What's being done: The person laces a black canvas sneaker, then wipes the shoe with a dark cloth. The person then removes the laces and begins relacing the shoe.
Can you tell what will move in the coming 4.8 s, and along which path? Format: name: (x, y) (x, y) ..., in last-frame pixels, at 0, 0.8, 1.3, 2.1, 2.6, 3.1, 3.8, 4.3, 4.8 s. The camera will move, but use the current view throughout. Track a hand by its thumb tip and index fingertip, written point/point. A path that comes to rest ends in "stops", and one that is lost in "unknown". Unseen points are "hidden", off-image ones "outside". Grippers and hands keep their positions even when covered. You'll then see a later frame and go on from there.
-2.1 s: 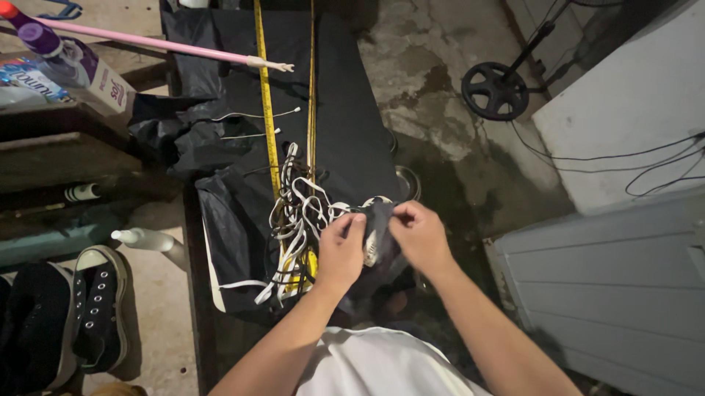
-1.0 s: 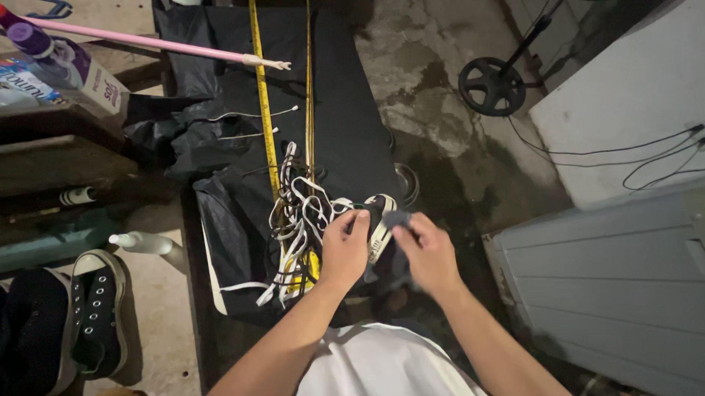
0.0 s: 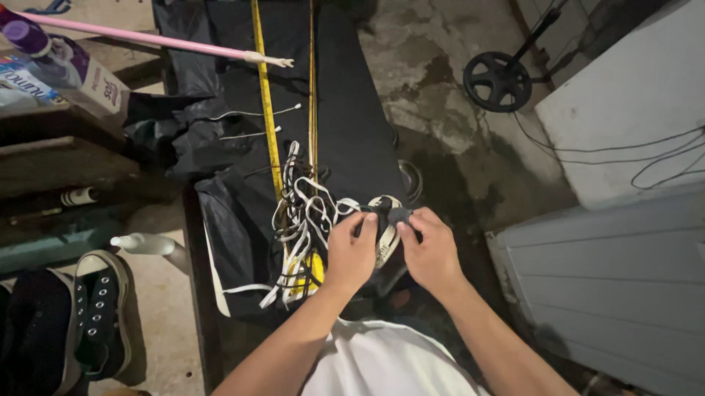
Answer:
black canvas sneaker: (379, 230) (382, 233) (382, 236) (365, 223) (363, 223) (364, 225) (369, 226) stops
dark gray cloth: (398, 233) (400, 236) (401, 236) (378, 243) (385, 231) (394, 232) (396, 233) (395, 238) (415, 250)
left hand: (373, 213)/(378, 226) (375, 223)/(380, 233) (375, 229)/(380, 241) (349, 214)/(357, 225) (343, 215)/(353, 225) (346, 220)/(355, 230) (351, 219)/(361, 228) (356, 226)/(367, 234) (358, 219)/(367, 231)
right hand: (401, 223)/(401, 221) (401, 223)/(403, 222) (399, 225)/(401, 222) (373, 245)/(370, 240) (385, 230)/(385, 224) (398, 199)/(400, 197) (401, 203)/(404, 204) (396, 235)/(404, 242) (436, 248)/(429, 244)

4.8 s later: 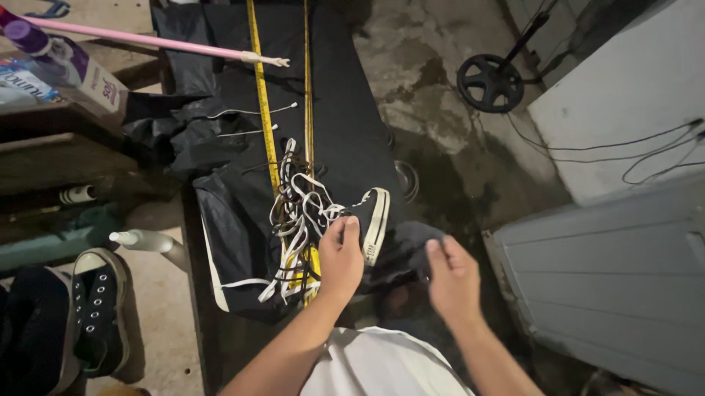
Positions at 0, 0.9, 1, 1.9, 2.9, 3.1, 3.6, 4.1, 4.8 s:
black canvas sneaker: (365, 224) (420, 242) (415, 247) (411, 236) (345, 211) (320, 246) (232, 328) (131, 371) (80, 349)
dark gray cloth: (410, 247) (443, 196) (429, 200) (403, 179) (335, 110) (316, 133) (309, 141) stops
left hand: (353, 219)/(363, 230) (428, 198)/(437, 212) (432, 203)/(441, 217) (424, 186)/(427, 195) (369, 266)/(370, 255) (354, 308)/(357, 296) outside outside outside
right hand: (431, 245)/(424, 241) (401, 258)/(449, 204) (408, 256)/(448, 203) (443, 192)/(431, 181) (356, 75)/(349, 63) (325, 145)/(327, 134) (246, 265)/(245, 267) (158, 331)/(162, 315) (84, 380)/(107, 333)

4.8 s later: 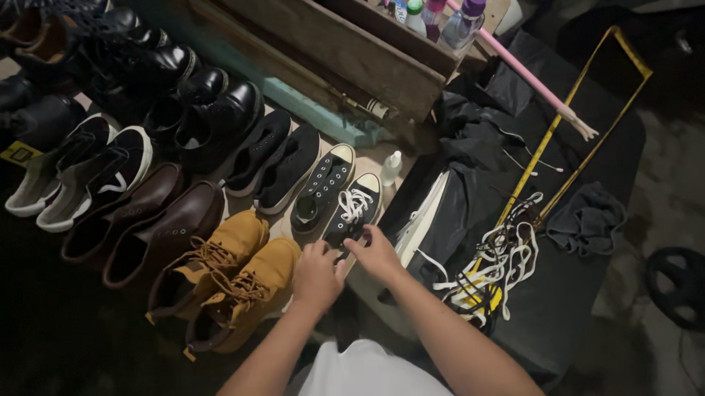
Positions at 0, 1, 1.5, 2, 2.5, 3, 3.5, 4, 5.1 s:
black canvas sneaker: (323, 189) (322, 183) (316, 187) (310, 181) (432, 278) (545, 323) (572, 320) (555, 320) (582, 331)
flat white shoelace: hidden hidden hidden hidden hidden hidden (575, 260) (573, 276) (654, 311)
tangle of white and dark shoelaces: (498, 262) (498, 262) (498, 262) (498, 262) (498, 262) (498, 262) (498, 262) (498, 261) (521, 267)
left hand: (341, 264)/(337, 257) (313, 203)/(313, 190) (294, 225)/(299, 217) (299, 212)/(300, 196) (407, 292)/(422, 288) (543, 291)/(562, 299) (591, 306)/(613, 289) (548, 298)/(549, 298) (551, 286)/(540, 286)
right hand: (346, 242)/(367, 223) (369, 213)/(378, 211) (374, 225)/(378, 221) (389, 247)/(391, 240) (488, 274)/(481, 258) (566, 375)/(563, 369) (576, 357)/(572, 364) (578, 365)/(583, 371) (631, 303)/(620, 301)

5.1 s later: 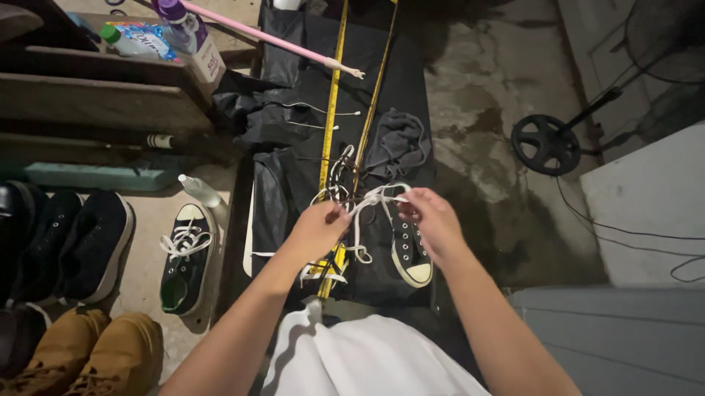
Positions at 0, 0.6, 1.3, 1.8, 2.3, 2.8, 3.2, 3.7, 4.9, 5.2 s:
flat white shoelace: (372, 200) (338, 213) (333, 172) (333, 172) (333, 172) (333, 172) (333, 172) (303, 184) (465, 262) (476, 278)
tangle of white and dark shoelaces: (336, 215) (335, 211) (343, 187) (349, 175) (347, 177) (332, 212) (330, 222) stops
left hand: (348, 219)/(344, 224) (331, 203)/(324, 201) (359, 193)/(350, 170) (352, 187)/(341, 172) (352, 182)/(336, 162) (326, 186)/(315, 177) (305, 186)/(299, 177) (305, 215)/(302, 213) (309, 210)/(304, 226) (331, 238)/(326, 237)
right hand: (412, 192)/(405, 196) (368, 225)/(371, 217) (360, 145)/(362, 145) (372, 120)/(368, 119) (376, 120)/(371, 119) (388, 145)/(382, 142) (364, 206)/(365, 198) (348, 211)/(345, 212) (591, 272)/(585, 282) (614, 296)/(610, 312)

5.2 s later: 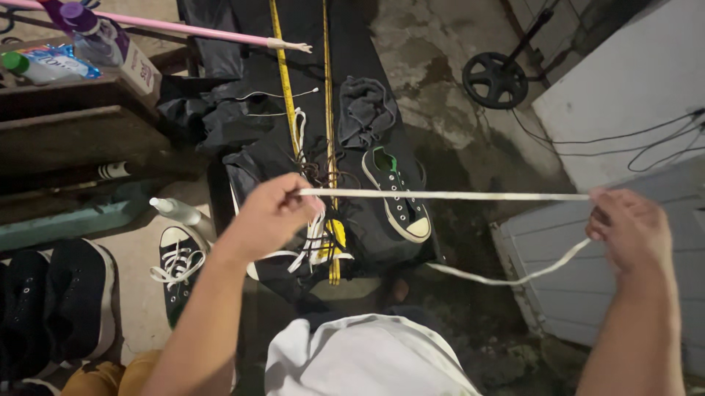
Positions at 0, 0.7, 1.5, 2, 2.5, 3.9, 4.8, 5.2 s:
flat white shoelace: (474, 196) (416, 233) (539, 253) (527, 244) (499, 207) (427, 218) (418, 216) (418, 215)
left hand: (318, 206)/(312, 207) (399, 226)/(392, 217) (418, 234)/(418, 228) (404, 240)/(404, 237) (388, 232)/(384, 230) (391, 212)/(386, 216) (386, 214)/(384, 214) (381, 211)/(380, 213)
right hand: (597, 194)/(597, 210) (408, 214)/(402, 232) (492, 239)/(486, 258) (499, 235)/(492, 252) (505, 193)/(505, 210) (401, 225)/(399, 221) (407, 217)/(406, 217) (416, 220)/(411, 219)

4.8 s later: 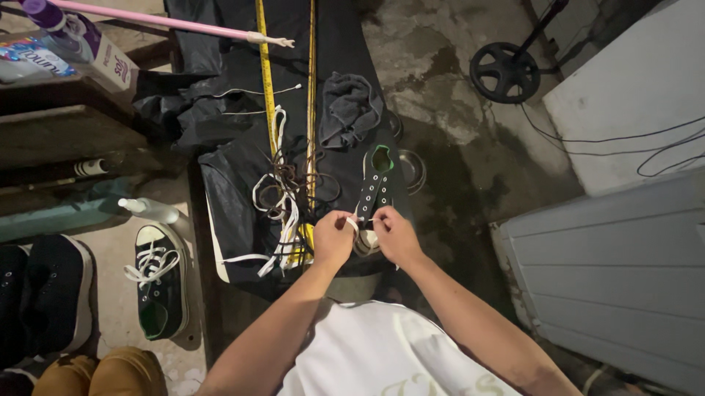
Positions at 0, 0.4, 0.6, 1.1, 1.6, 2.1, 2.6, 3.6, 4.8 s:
flat white shoelace: (359, 229) (362, 227) (361, 225) (373, 219) (381, 208) (396, 196) (410, 189) (431, 178) (384, 194)
left hand: (354, 217)/(353, 217) (350, 215)/(350, 216) (343, 213)/(345, 214) (342, 209)/(343, 205) (347, 215)/(349, 206) (377, 190)/(377, 201) (395, 193)/(396, 197) (416, 177)/(411, 195) (310, 133)/(284, 114)
right hand: (375, 221)/(376, 221) (387, 224)/(383, 223) (387, 223)/(383, 223) (402, 222)/(401, 213) (402, 212)/(403, 213) (404, 202)/(403, 197) (407, 193)/(406, 187) (442, 176)/(437, 162) (464, 215)/(459, 211)

